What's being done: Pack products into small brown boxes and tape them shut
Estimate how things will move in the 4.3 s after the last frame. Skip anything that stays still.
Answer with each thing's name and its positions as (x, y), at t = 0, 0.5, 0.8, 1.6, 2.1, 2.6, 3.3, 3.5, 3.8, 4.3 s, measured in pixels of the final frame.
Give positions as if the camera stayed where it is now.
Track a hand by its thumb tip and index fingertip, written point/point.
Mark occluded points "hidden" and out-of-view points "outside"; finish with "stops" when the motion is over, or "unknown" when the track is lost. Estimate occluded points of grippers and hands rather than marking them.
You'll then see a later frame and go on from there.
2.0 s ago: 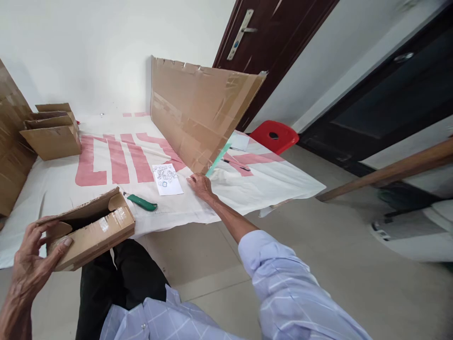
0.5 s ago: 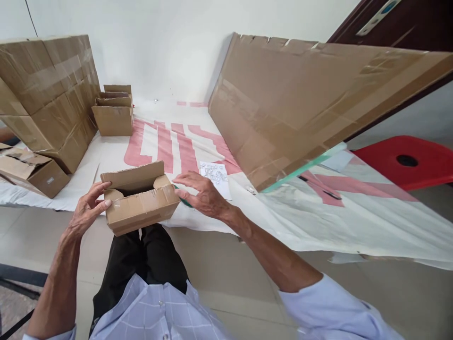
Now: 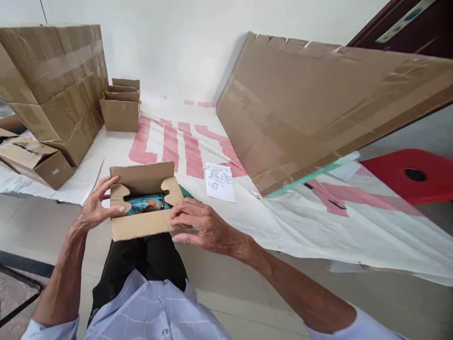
small brown cardboard box: (144, 205) (143, 202) (146, 209) (154, 200) stops
cartoon-printed soft packet: (147, 204) (147, 204) (137, 208) (151, 177) (145, 156) (148, 132) (142, 143) (142, 140) (144, 131) (147, 115)
left hand: (125, 206)/(121, 177) (127, 216)/(118, 175) (125, 229)/(117, 177) (133, 199)/(120, 162) (132, 154)/(117, 147) (120, 131)/(111, 136) (126, 141)/(114, 149) (124, 136)/(113, 145) (122, 125)/(114, 134) (115, 113)/(114, 119)
right hand: (173, 227)/(174, 228) (150, 208)/(151, 207) (150, 202)/(150, 206) (160, 175)/(160, 178) (188, 140)/(162, 146) (173, 128)/(166, 129) (159, 136)/(159, 140) (159, 141)/(160, 142) (166, 135)/(163, 134) (181, 120)/(169, 119)

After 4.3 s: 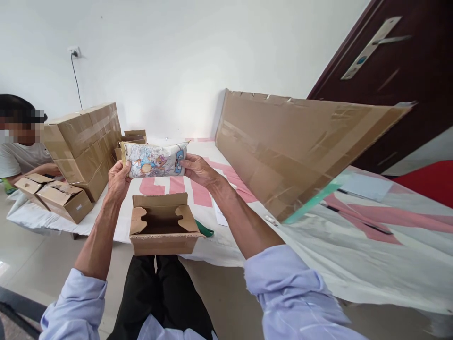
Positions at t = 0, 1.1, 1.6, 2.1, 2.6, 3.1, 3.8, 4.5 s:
small brown cardboard box: (163, 228) (162, 220) (139, 170) (138, 169) (134, 158) stops
cartoon-printed soft packet: (155, 159) (134, 166) hidden hidden hidden hidden hidden hidden
left hand: (131, 161)/(130, 164) (130, 235)/(138, 228) (125, 179)/(117, 170) (154, 185)/(150, 187) (147, 170)/(143, 171) unknown
right hand: (178, 162)/(171, 161) (158, 154)/(161, 152) (196, 206)/(194, 206) (206, 233)/(203, 227) (209, 232)/(206, 225) (208, 231)/(204, 226) (208, 239)/(206, 233) (208, 239)/(207, 234)

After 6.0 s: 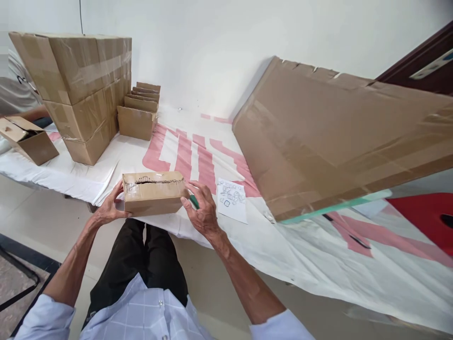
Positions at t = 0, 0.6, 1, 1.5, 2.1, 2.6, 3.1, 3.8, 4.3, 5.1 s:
small brown cardboard box: (153, 193) (166, 190) (167, 191) (171, 190) (170, 190) (157, 196) (155, 197) (155, 196) (157, 196) (159, 200)
left hand: (134, 214)/(125, 176) (156, 216)/(141, 179) (156, 216)/(146, 183) (161, 214)/(155, 190) (161, 214)/(156, 192) (137, 218)/(128, 193) (130, 200)/(130, 186) (131, 210)/(133, 173) (135, 211)/(135, 175) (141, 210)/(140, 177)
right hand: (184, 197)/(184, 186) (200, 194)/(196, 188) (200, 197)/(198, 191) (200, 192)/(198, 186) (192, 187)/(187, 177) (181, 197)/(180, 187) (182, 205)/(183, 194) (184, 219)/(180, 213) (182, 199)/(179, 206) (153, 176)/(153, 178)

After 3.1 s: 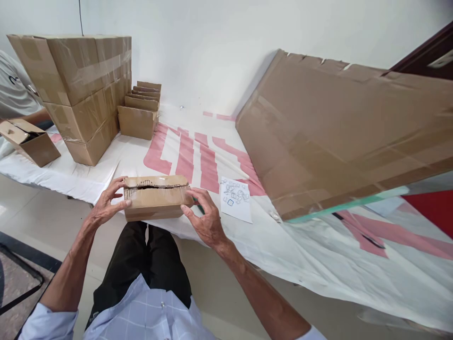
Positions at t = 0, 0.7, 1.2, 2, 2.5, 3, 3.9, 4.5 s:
small brown cardboard box: (156, 197) (162, 196) (161, 197) (160, 200) (160, 200) (161, 203) (162, 199) (170, 197)
left hand: (130, 201)/(131, 187) (132, 211)/(134, 173) (136, 212)/(136, 175) (142, 211)/(141, 178) (138, 219)/(138, 175) (141, 216)/(138, 177) (138, 210)/(134, 173) (138, 209)/(132, 171)
right hand: (184, 205)/(184, 194) (185, 220)/(182, 214) (183, 200)/(180, 207) (154, 177)/(154, 178) (155, 172)/(156, 179) (154, 169)/(159, 177) (194, 170)/(192, 175) (176, 194)/(173, 192)

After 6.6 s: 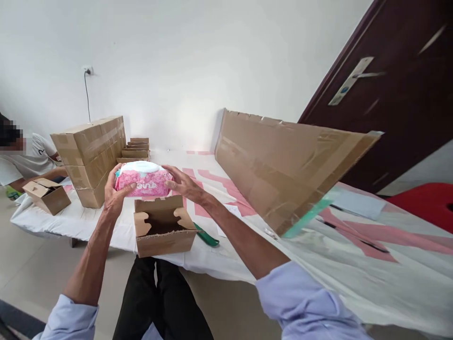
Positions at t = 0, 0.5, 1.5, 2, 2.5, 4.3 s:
small brown cardboard box: (164, 230) (164, 230) (164, 230) (164, 230) (164, 230) (140, 186)
pink wet wipes pack: (144, 179) (149, 174) (149, 185) (152, 166) (152, 172) hidden
right hand: (161, 182)/(157, 167) (166, 167)/(163, 168) (161, 176)/(161, 184) (171, 161)/(166, 164) (166, 180)/(163, 168) (156, 186)/(157, 186)

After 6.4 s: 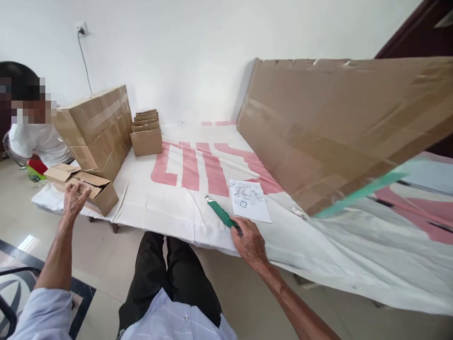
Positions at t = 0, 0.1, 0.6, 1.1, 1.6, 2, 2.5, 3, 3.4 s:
small brown cardboard box: (94, 192) (93, 193) (107, 199) (132, 203) (132, 203) (132, 203) (132, 203) (149, 208) (162, 210)
left hand: (88, 189)/(83, 186) (89, 190)/(84, 186) (105, 199)/(99, 194) (102, 179)/(87, 170) (101, 163)/(83, 151) (96, 162)/(80, 154) (94, 172)/(83, 166) (121, 199)/(122, 197) (135, 210)/(139, 202)
right hand: (233, 227)/(227, 220) (233, 228)/(228, 221) (231, 229)/(229, 223) (223, 225)/(223, 218) (223, 228)/(224, 221) (223, 226)/(224, 220) (206, 219)/(207, 212) (170, 209)/(170, 196) (182, 201)/(181, 196)

